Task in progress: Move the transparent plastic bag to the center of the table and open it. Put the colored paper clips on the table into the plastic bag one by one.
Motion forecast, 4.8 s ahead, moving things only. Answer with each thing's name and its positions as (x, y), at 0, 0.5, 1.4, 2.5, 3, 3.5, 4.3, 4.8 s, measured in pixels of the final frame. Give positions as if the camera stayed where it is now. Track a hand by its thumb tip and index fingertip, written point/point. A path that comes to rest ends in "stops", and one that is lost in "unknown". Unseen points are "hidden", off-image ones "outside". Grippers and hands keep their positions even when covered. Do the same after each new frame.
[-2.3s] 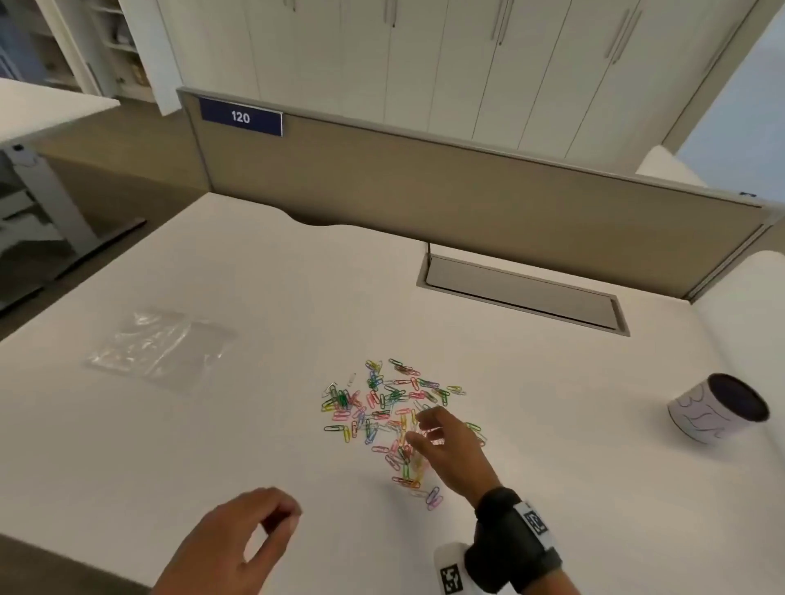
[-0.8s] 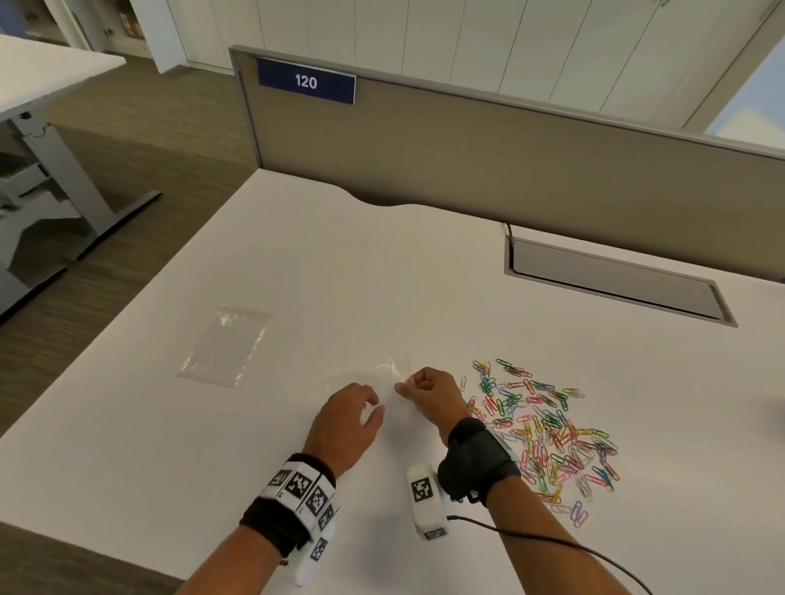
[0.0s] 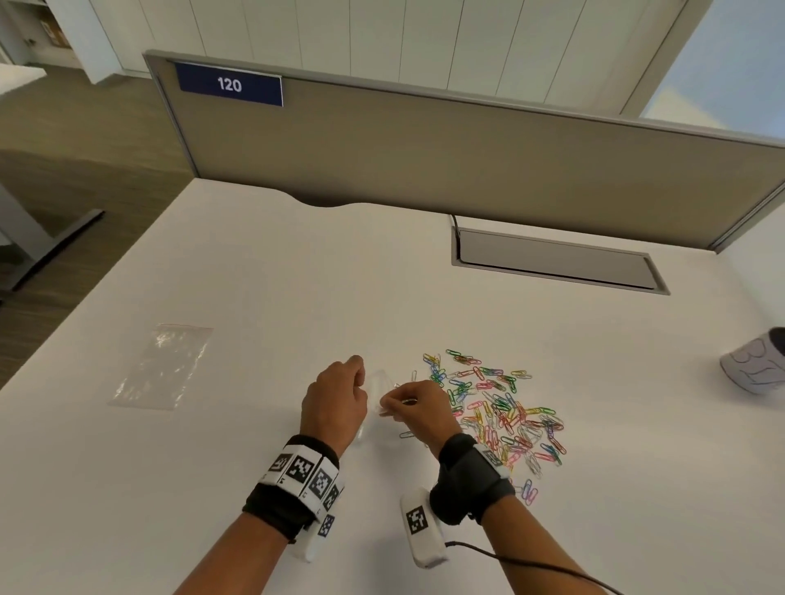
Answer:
transparent plastic bag: (373, 397) (387, 395) (391, 399) (397, 406) (419, 400) (424, 398) (430, 407) (430, 413)
bunch of colored paper clips: (497, 413) (476, 403) (482, 408) (492, 406) (482, 418) (474, 412) (475, 401) (474, 401)
left hand: (352, 386)/(360, 384) (402, 402)/(395, 388) (414, 416)/(406, 388) (421, 413)/(411, 379) (410, 396)/(412, 385) (408, 392)/(413, 388) (414, 400)/(417, 390) (419, 400)/(419, 383)
right hand: (384, 399)/(382, 402) (432, 432)/(437, 379) (459, 401)/(459, 393) (435, 393)/(423, 384) (489, 446)/(512, 402) (499, 423)/(490, 419) (432, 394)/(434, 389) (432, 394)/(422, 388)

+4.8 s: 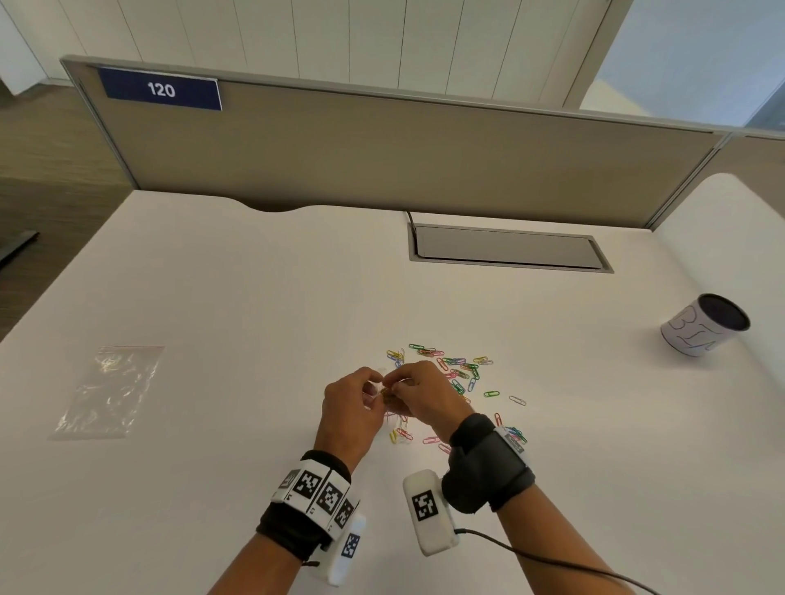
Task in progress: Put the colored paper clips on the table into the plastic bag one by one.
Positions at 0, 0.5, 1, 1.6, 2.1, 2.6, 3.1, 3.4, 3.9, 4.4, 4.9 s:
left hand: (382, 396)/(382, 379) (378, 394)/(371, 370) (374, 392)/(368, 377) (370, 390)/(364, 378) (373, 394)/(368, 387) (379, 395)/(374, 394) (375, 400)/(372, 395) (373, 400)/(371, 395) (372, 401)/(368, 396) (374, 404)/(371, 403) (372, 409)/(369, 408)
right hand: (394, 389)/(385, 384) (421, 375)/(404, 370) (405, 379)/(395, 386) (420, 415)/(444, 376) (425, 412)/(420, 405) (433, 392)/(433, 389) (383, 384)/(383, 382) (384, 393)/(384, 393) (406, 389)/(406, 380) (467, 454)/(475, 426) (445, 443)/(445, 426)

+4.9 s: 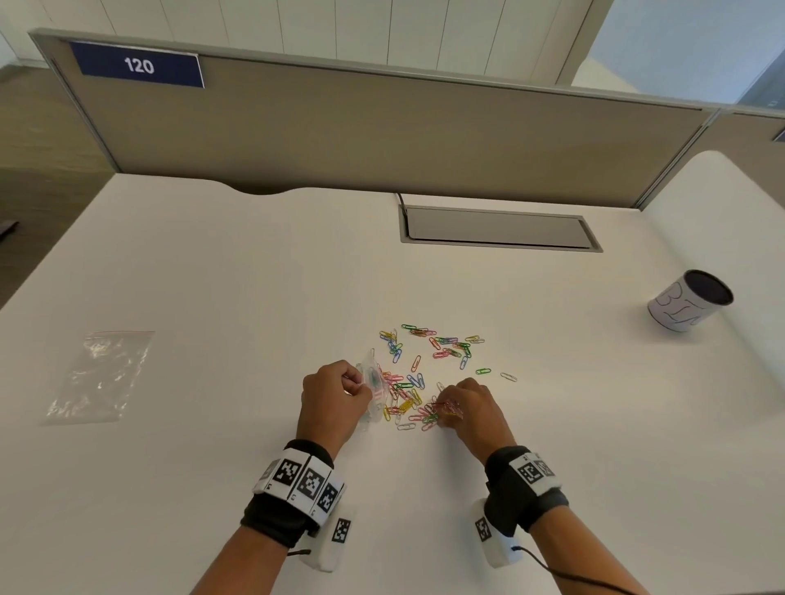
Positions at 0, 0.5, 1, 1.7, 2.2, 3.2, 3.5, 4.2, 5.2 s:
bunch of colored paper clips: (423, 382) (424, 381) (422, 380) (424, 358) (424, 372) (423, 365) (420, 372) stops
right hand: (438, 419)/(438, 403) (456, 405)/(456, 400) (419, 377)/(425, 367) (385, 387)/(383, 381) (408, 381)/(404, 361) (420, 398)/(407, 394) (421, 388)/(421, 379) (384, 394)/(388, 385) (403, 388)/(410, 364)

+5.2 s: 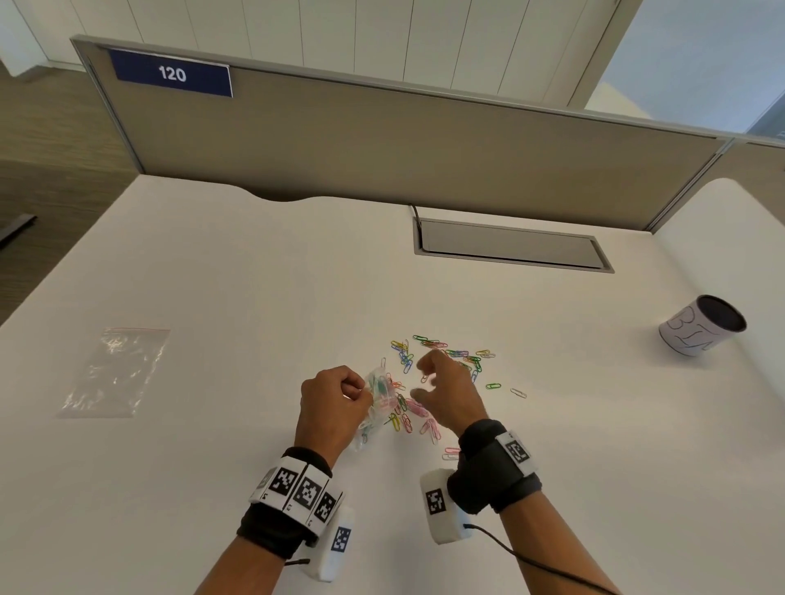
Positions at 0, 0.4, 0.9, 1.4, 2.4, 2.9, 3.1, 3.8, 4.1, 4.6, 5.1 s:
transparent plastic bag: (377, 404) (361, 411) (358, 413) (366, 410) (364, 413) (344, 416) (345, 417) (358, 411) (362, 409) (358, 414) (341, 412)
bunch of colored paper clips: (429, 382) (427, 369) (426, 369) (426, 375) (435, 362) (425, 368) (429, 364) (432, 366) (427, 376) (436, 367) (428, 371)
left hand: (368, 391)/(364, 391) (352, 394)/(347, 394) (350, 397)/(346, 400) (363, 400)/(360, 402) (349, 394)/(350, 396) (329, 393)/(332, 396) (332, 393)/(333, 396) (346, 392)/(348, 394) (351, 393)/(352, 394) (349, 391)/(349, 392) (328, 387)/(328, 389)
right hand: (414, 399)/(422, 375) (382, 417)/(389, 384) (410, 404)/(399, 406) (413, 382)/(415, 372) (401, 397)/(392, 388) (395, 424)/(397, 399) (374, 419)/(371, 382) (414, 399)/(406, 393) (407, 388)/(413, 380) (382, 379)/(377, 373) (406, 423)/(406, 405)

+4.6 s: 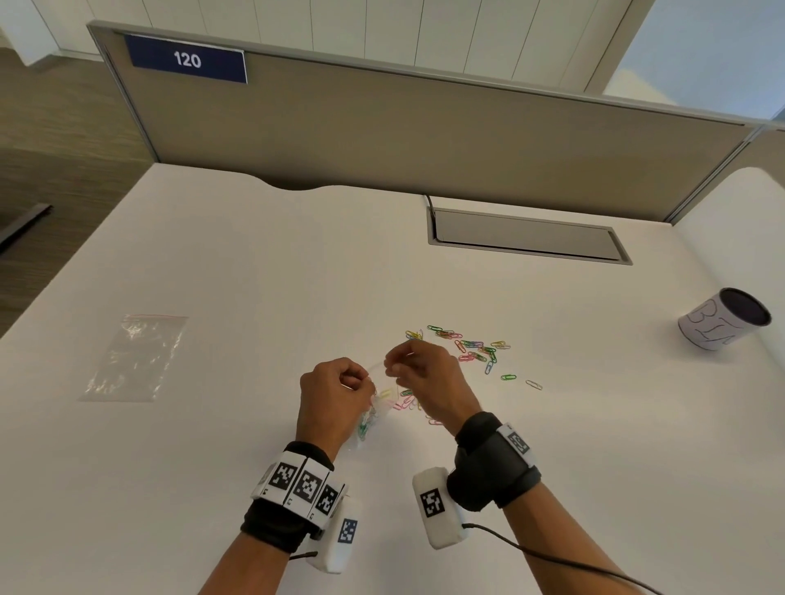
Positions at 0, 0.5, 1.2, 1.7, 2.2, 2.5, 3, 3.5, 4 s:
transparent plastic bag: (375, 402) (359, 400) (366, 397) (376, 398) (378, 398) (372, 413) (369, 397) (365, 397) (372, 396)
left hand: (366, 380)/(366, 380) (346, 375)/(346, 376) (354, 374)/(355, 376) (364, 378)/(366, 379) (370, 379)/(370, 380) (368, 378)/(369, 379) (351, 374)/(353, 376) (351, 375)/(353, 377) (359, 376)/(361, 377)
right hand: (400, 368)/(394, 362) (421, 413)/(421, 395) (407, 425)/(398, 387) (419, 399)/(412, 398) (408, 375)/(409, 366) (381, 390)/(379, 383) (403, 413)/(402, 401) (408, 403)/(418, 365) (426, 395)/(418, 398)

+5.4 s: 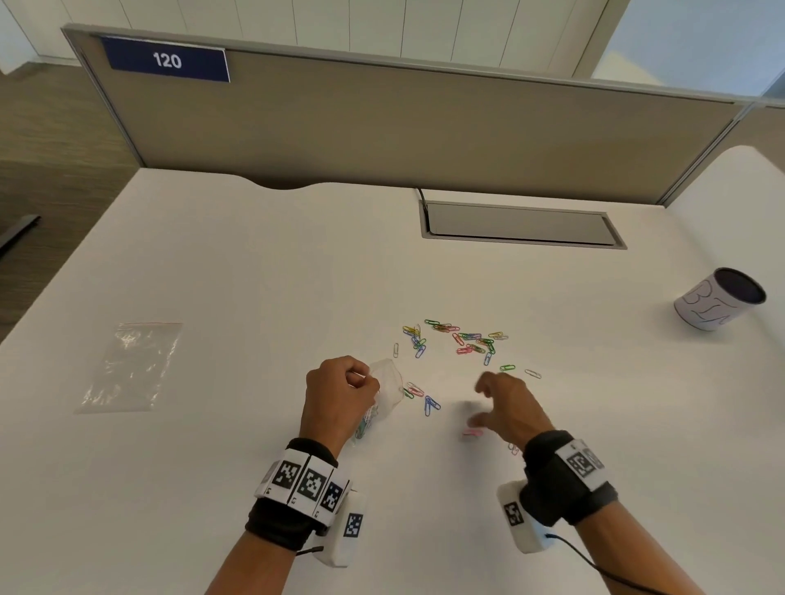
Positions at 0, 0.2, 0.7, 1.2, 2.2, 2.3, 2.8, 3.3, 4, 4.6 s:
right hand: (468, 426)/(481, 398) (480, 447)/(498, 415) (510, 465)/(522, 436) (455, 439)/(467, 404) (396, 374)/(399, 330) (399, 386)/(400, 338) (429, 382)/(422, 377) (433, 372)/(431, 368) (425, 382)/(429, 360) (407, 396)/(402, 355)

